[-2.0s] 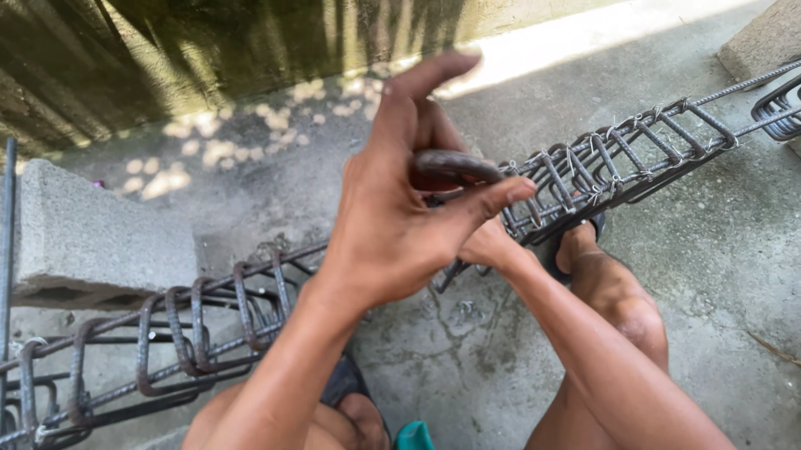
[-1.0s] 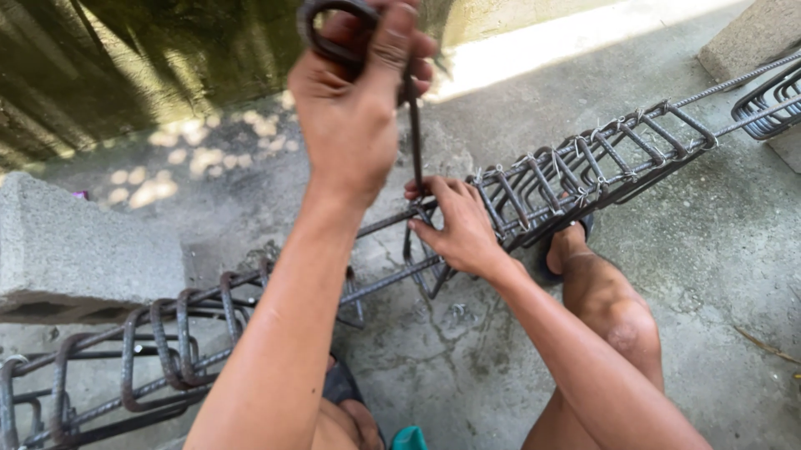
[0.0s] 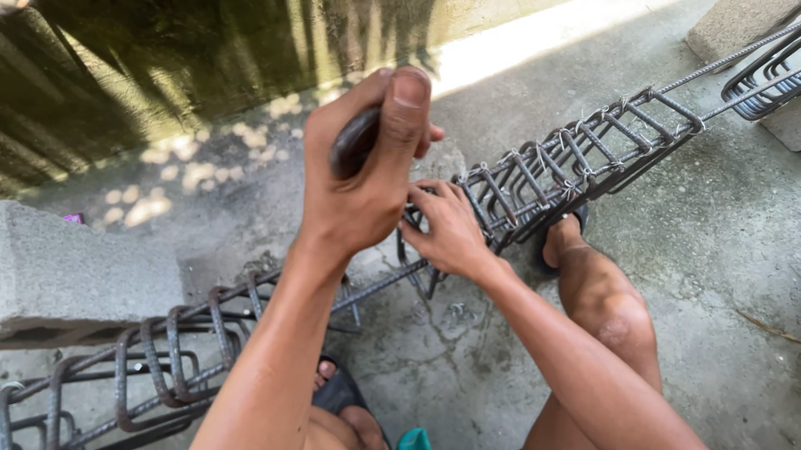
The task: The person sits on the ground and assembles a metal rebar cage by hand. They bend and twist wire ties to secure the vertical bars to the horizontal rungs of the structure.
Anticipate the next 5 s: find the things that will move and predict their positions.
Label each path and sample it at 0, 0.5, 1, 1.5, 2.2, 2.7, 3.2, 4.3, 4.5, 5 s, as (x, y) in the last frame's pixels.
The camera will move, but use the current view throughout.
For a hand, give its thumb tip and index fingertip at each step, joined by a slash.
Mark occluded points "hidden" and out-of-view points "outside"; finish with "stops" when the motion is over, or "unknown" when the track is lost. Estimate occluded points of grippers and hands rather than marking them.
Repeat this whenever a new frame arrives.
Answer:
steel rebar tying hook with loop handle: (363, 144) (344, 148) (283, 109) (256, 130) (325, 283) (373, 286) (369, 297) (348, 286) (222, 325) (265, 372)
left hand: (422, 104)/(442, 120) (358, 90)/(401, 149) (180, 22)/(251, 70) (171, 66)/(203, 83) (360, 235)/(352, 253) (388, 239)/(372, 255) (391, 248)/(382, 272) (370, 262)/(363, 256) (215, 282)/(232, 263) (252, 349)/(271, 325)
right hand: (405, 226)/(399, 197) (409, 204)/(398, 194) (417, 211)/(391, 183) (416, 216)/(389, 188) (425, 214)/(405, 210) (419, 213)/(406, 207) (418, 213)/(406, 209) (426, 213)/(413, 211) (427, 214)/(413, 206) (425, 211)/(410, 204)

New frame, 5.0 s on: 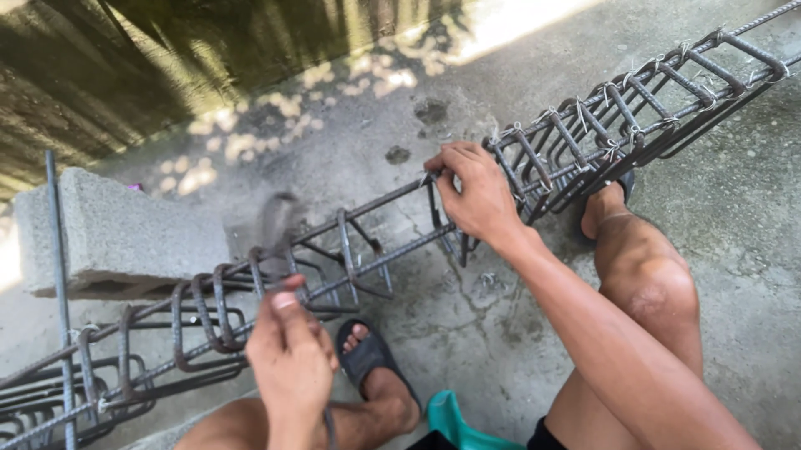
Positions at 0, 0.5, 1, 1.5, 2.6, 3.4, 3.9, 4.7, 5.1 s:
steel rebar tying hook with loop handle: (294, 323) (294, 328) (353, 347) (341, 382) (341, 317) (345, 304) (340, 292) (335, 368) (344, 360)
rectangular rebar stirrup: (357, 255) (357, 255) (363, 253) (368, 245) (380, 244) (394, 246) (391, 233) (390, 243) (390, 243)
left hand: (283, 301)/(300, 282) (285, 290)/(310, 284) (344, 339)/(361, 332) (315, 383)/(354, 394) (310, 279)/(333, 305) (338, 301)/(361, 339) (364, 306)/(345, 319) (367, 386)/(373, 389) (359, 383)/(348, 382)

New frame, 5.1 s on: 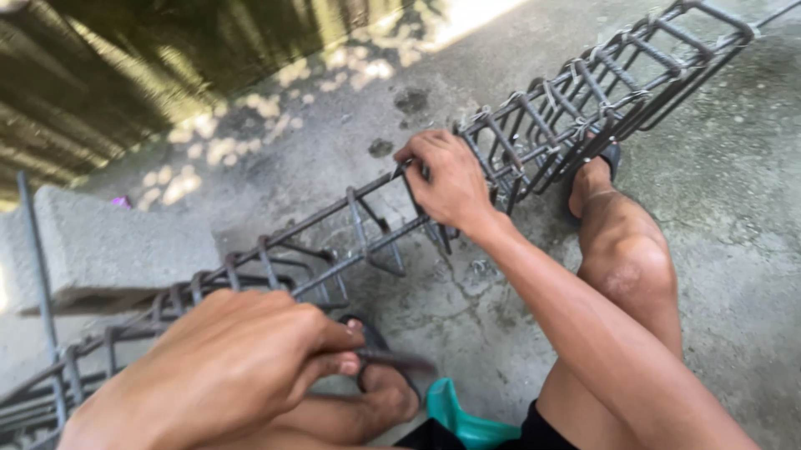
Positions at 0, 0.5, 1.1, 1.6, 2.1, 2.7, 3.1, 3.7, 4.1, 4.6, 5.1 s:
steel rebar tying hook with loop handle: (319, 350) (192, 242) (249, 247) (273, 257) (235, 245) (268, 327) (265, 328) (304, 292) (292, 279) (286, 253) (295, 250)
rectangular rebar stirrup: (368, 230) (368, 230) (368, 230) (371, 238) (378, 231) (378, 231) (378, 231) (396, 218) (396, 213) (404, 218) (399, 221)
left hand: (333, 372)/(325, 371) (198, 231)/(196, 182) (272, 240)/(286, 222) (291, 252)/(300, 242) (252, 236)/(248, 218) (289, 324)/(286, 357) (314, 325)/(294, 340) (343, 297)/(329, 299) (319, 267)/(322, 279) (310, 243)/(324, 237) (306, 239)/(314, 227)
right hand: (415, 168)/(403, 161) (419, 169)/(405, 163) (420, 170)/(408, 168) (419, 173)/(406, 171) (420, 170)/(408, 166) (417, 173)/(405, 166) (417, 171)/(407, 165) (418, 170)/(406, 163) (418, 170)/(405, 164) (418, 244)/(423, 216) (407, 257)/(417, 225)

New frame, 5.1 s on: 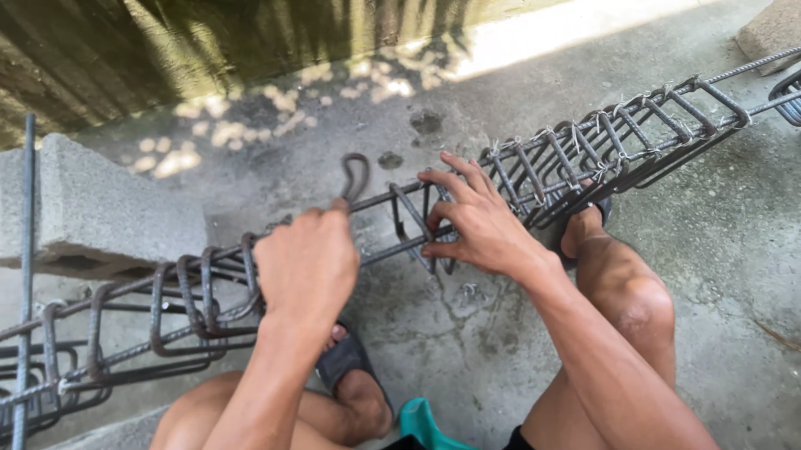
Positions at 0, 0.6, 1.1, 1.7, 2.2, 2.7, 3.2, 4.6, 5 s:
steel rebar tying hook with loop handle: (319, 238) (291, 238) (317, 249) (376, 262) (269, 244) (321, 257) (343, 263) (432, 275) (421, 267)
short piece of tie wire: hidden hidden hidden hidden hidden (462, 297) (461, 297) (420, 273) (410, 266)
left hand: (335, 227)/(338, 218) (318, 214)/(307, 208) (374, 258)/(345, 253) (420, 328)/(420, 250) (297, 290)/(307, 278) (329, 289)/(336, 289) (346, 296)/(344, 304) (413, 303)/(411, 278) (412, 285)/(404, 279)
right hand: (423, 260)/(436, 231) (429, 219)/(439, 209) (465, 218)/(415, 238) (438, 332)/(429, 357) (428, 337)/(429, 333) (454, 328)/(448, 305) (455, 325)/(449, 314) (432, 268)/(433, 280) (419, 261)/(418, 298)

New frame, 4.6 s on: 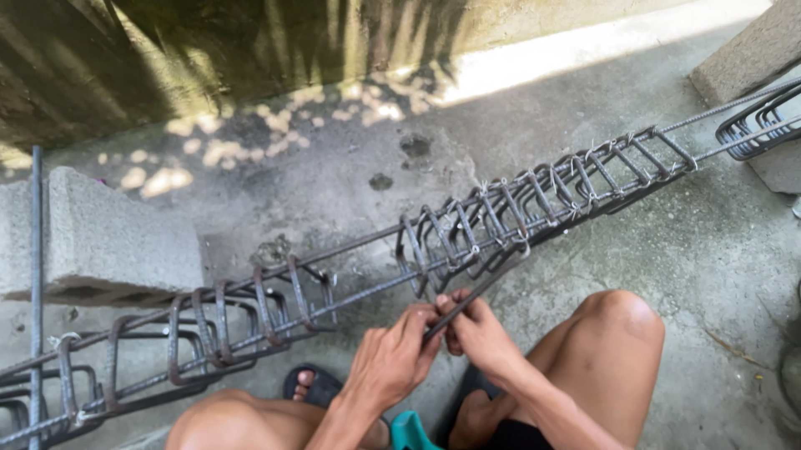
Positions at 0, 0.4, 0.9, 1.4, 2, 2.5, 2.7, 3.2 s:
steel rebar tying hook with loop handle: (453, 312) (442, 304) (417, 286) (438, 310) (422, 309) (404, 292) (409, 295) (405, 337)
short piece of tie wire: (437, 306) (428, 301) (427, 291) (433, 299) (442, 315) (434, 308) (433, 311) (479, 292)
left hand: (435, 338)/(434, 316) (433, 321)/(427, 316) (428, 313)/(427, 316) (439, 329)/(440, 325) (440, 323)/(446, 337) (425, 316)/(429, 309) (424, 316)/(432, 305) (389, 372)/(396, 341)
right hand: (445, 300)/(445, 310) (434, 293)/(432, 328) (433, 286)/(428, 318) (429, 285)/(436, 311) (440, 279)/(450, 314) (449, 318)/(447, 288) (444, 322)/(440, 285) (487, 301)/(484, 290)

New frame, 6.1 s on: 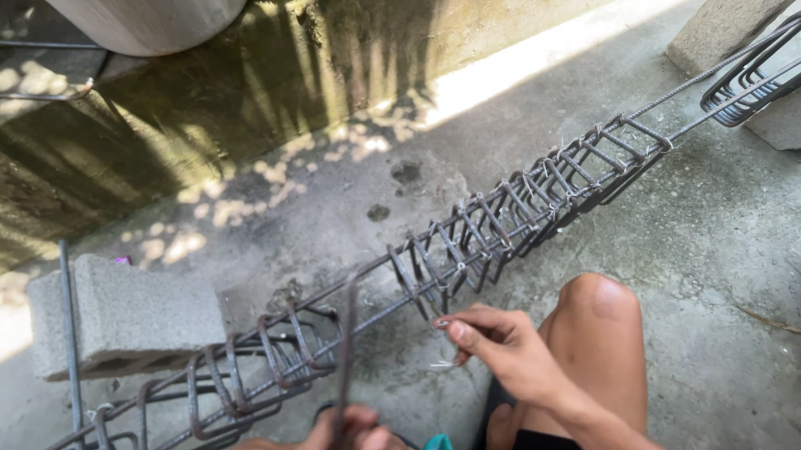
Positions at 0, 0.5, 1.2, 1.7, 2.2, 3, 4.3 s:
steel rebar tying hook with loop handle: (344, 375) (419, 364) (469, 376) (406, 366) (393, 369) (427, 379) (401, 396)
short piece of tie wire: (443, 347) (434, 374) (425, 376) (430, 370) (428, 391) hidden (431, 386)
left hand: (370, 421)/(374, 442) (444, 398)/(440, 391) (444, 414)/(445, 395) (432, 403)/(422, 388) (416, 403)/(413, 395) (435, 446)/outside (446, 428)/(418, 395)
right hand: (455, 333)/(438, 327) (437, 365)/(430, 371) (425, 357)/(418, 379) (442, 361)/(423, 371) (451, 399)/(446, 412) (465, 429)/(452, 420) (432, 383)/(423, 388)

